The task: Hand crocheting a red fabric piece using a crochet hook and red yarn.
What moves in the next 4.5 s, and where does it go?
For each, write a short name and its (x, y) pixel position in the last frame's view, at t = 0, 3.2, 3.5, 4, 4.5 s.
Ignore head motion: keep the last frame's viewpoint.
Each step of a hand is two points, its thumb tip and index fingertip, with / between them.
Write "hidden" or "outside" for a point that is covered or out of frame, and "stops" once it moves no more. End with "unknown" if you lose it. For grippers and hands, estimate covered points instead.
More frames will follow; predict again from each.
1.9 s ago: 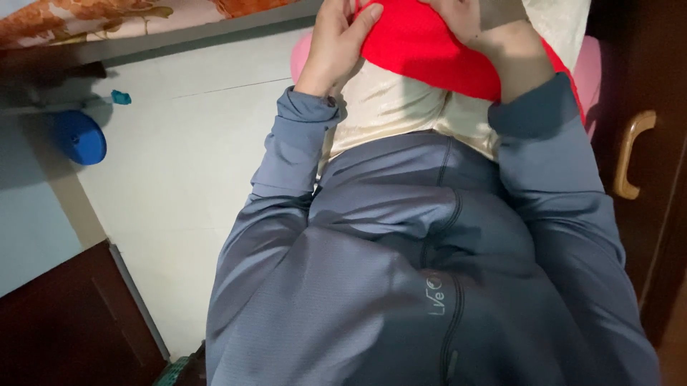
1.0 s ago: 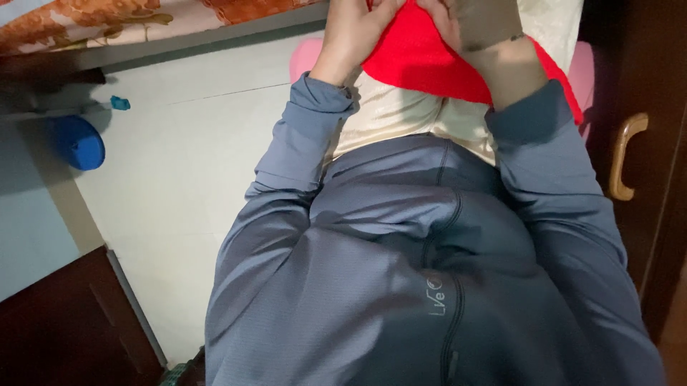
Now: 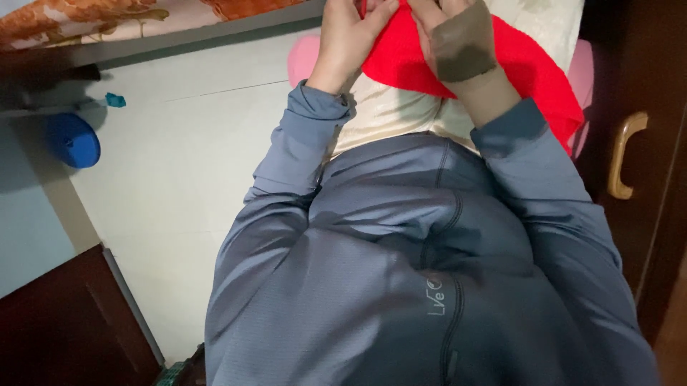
red crocheted fabric piece: (435, 64) (472, 60) (490, 65) (487, 60) (461, 49)
left hand: outside/(368, 12) outside outside outside outside
right hand: (430, 7)/outside (553, 81)/(567, 64) (612, 68)/(614, 59) (628, 80)/(610, 51) (571, 57)/(566, 24)

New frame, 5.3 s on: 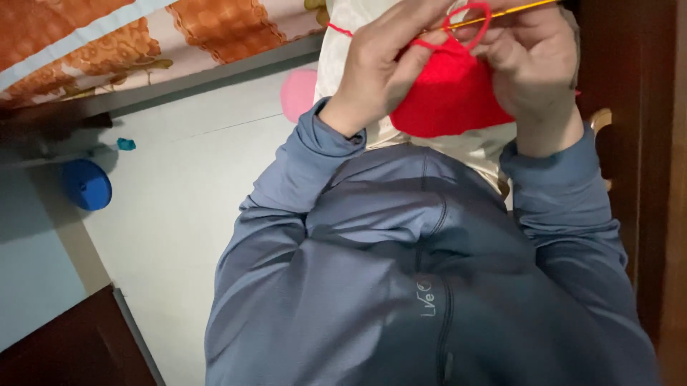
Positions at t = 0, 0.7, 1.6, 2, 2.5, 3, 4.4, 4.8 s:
red crocheted fabric piece: (451, 91) (462, 93) (457, 98) (459, 103) (455, 98) stops
gold crochet hook: (507, 12) (531, 25) (556, 39) (555, 54) (549, 58) (538, 66) (566, 60) (588, 55)
red yarn strand: (464, 19) (418, 6) (405, 20) (409, 14) (412, 7) stops
left hand: (435, 36)/outside (416, 6)/(440, 35) (454, 68)/outside (451, 69)/outside (462, 69)/outside (462, 63)/outside (460, 64)/outside (456, 60)/outside
right hand: (487, 41)/(477, 11) (515, 25)/(501, 23) (550, 36)/(537, 32) (549, 54)/(534, 43) (543, 58)/(528, 46) (508, 51)/(522, 48) (530, 57)/(528, 44) (556, 55)/(548, 39)

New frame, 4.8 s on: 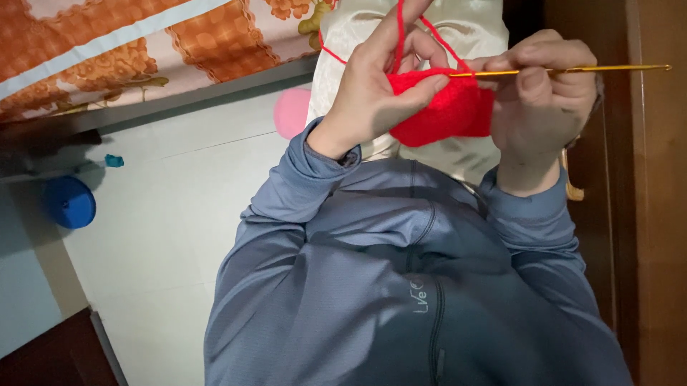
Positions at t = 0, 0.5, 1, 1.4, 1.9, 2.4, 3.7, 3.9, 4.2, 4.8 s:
gold crochet hook: (558, 71) (561, 86) (525, 121) (530, 105) (541, 91) (557, 90) (568, 112) (560, 112) (565, 84) (582, 57)
red yarn strand: (401, 30) (403, 30) (418, 41) (415, 41) (396, 29) (405, 32) stops
left hand: (442, 76)/outside (441, 74)/outside (439, 70)/(447, 12) (429, 59)/(444, 10) (440, 67)/outside (446, 72)/outside (449, 76)/outside (445, 76)/outside (444, 75)/outside (440, 80)/outside
right hand: (531, 70)/(524, 57) (524, 80)/(512, 68) (483, 92)/(469, 96) (516, 88)/(486, 76) (515, 88)/(504, 72) (531, 86)/(509, 76) (521, 92)/(501, 93) (519, 87)/(503, 96) (527, 80)/(524, 75) (556, 54)/(544, 59)

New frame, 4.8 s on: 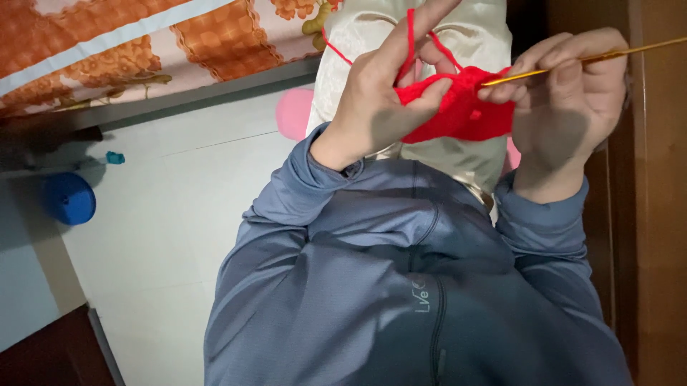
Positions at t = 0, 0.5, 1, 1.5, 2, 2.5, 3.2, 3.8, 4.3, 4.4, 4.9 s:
red crocheted fabric piece: (457, 109) (455, 111) (452, 106) (452, 110) (451, 110) (451, 111) (446, 112) stops
gold crochet hook: (584, 61) (572, 64) (568, 67) (563, 65) (563, 64) (561, 66) (535, 73) (529, 83) (537, 70) stops
red yarn strand: (411, 38) (406, 36) (394, 43) (396, 47) (396, 47) (396, 48) (399, 46) (404, 49) stops
left hand: (444, 81)/(451, 2) (444, 79)/outside (439, 68)/(463, 38) (443, 67)/(464, 63) (442, 67)/(463, 64) (442, 69)/(463, 67) (443, 72)/(461, 47) (449, 77)/(467, 36) stops
right hand: (559, 58)/(547, 62) (555, 64)/(544, 60) (545, 63)/(538, 58) (541, 63)/(535, 59) (542, 59)/(535, 58) (539, 62)/(530, 59) (517, 76)/(515, 67) (512, 82)/(517, 72) (522, 71)/(522, 63) (520, 72)/(519, 64) (516, 77)/(512, 67)

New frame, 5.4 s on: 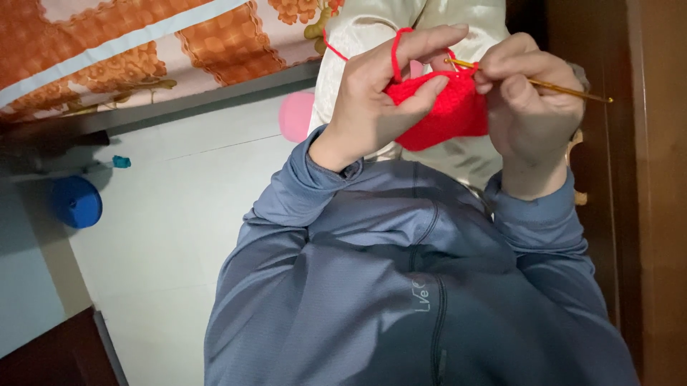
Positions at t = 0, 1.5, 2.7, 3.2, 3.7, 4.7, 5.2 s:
gold crochet hook: (528, 80) (554, 69) (558, 79) (559, 72) (565, 79) (512, 126) (557, 120)
left hand: (440, 76)/(459, 37) (431, 91)/(454, 20) (436, 77)/(439, 5) (435, 83)/(441, 3) (439, 81)/(440, 5) (461, 83)/(450, 2) (447, 74)/(448, 9)
right hand: (508, 81)/(489, 71) (520, 71)/(507, 61) (514, 71)/(499, 64) (518, 68)/(505, 56) (515, 74)/(503, 64) (496, 104)/(486, 106) (538, 103)/(522, 97)

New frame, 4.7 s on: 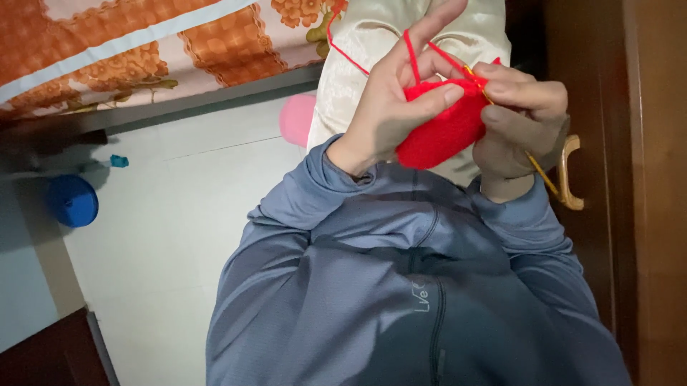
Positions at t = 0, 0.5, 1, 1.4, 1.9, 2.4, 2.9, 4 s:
red crocheted fabric piece: (444, 124) (446, 119) (451, 119) (465, 105) (442, 126) (425, 128) (413, 136) (426, 128)
gold crochet hook: (512, 131) (557, 125) (553, 88) (534, 75) (532, 87) (573, 89) (570, 54) (543, 73)
red yarn strand: (411, 54) (398, 47) (412, 57) (443, 88) (415, 48) (407, 47) (417, 55) (411, 39)
left hand: (463, 88)/(452, 9) (449, 79)/(451, 16) (456, 90)/(468, 27) (467, 73)/(487, 47) (469, 86)/(461, 7) (448, 88)/(459, 12) (430, 99)/(475, 45) (447, 93)/outside
right hand: (497, 109)/(487, 111) (539, 109)/(523, 102) (522, 80)/(520, 65) (516, 68)/(515, 51) (510, 85)/(513, 68) (536, 90)/(531, 62) (540, 65)/(531, 37) (515, 70)/(509, 61)

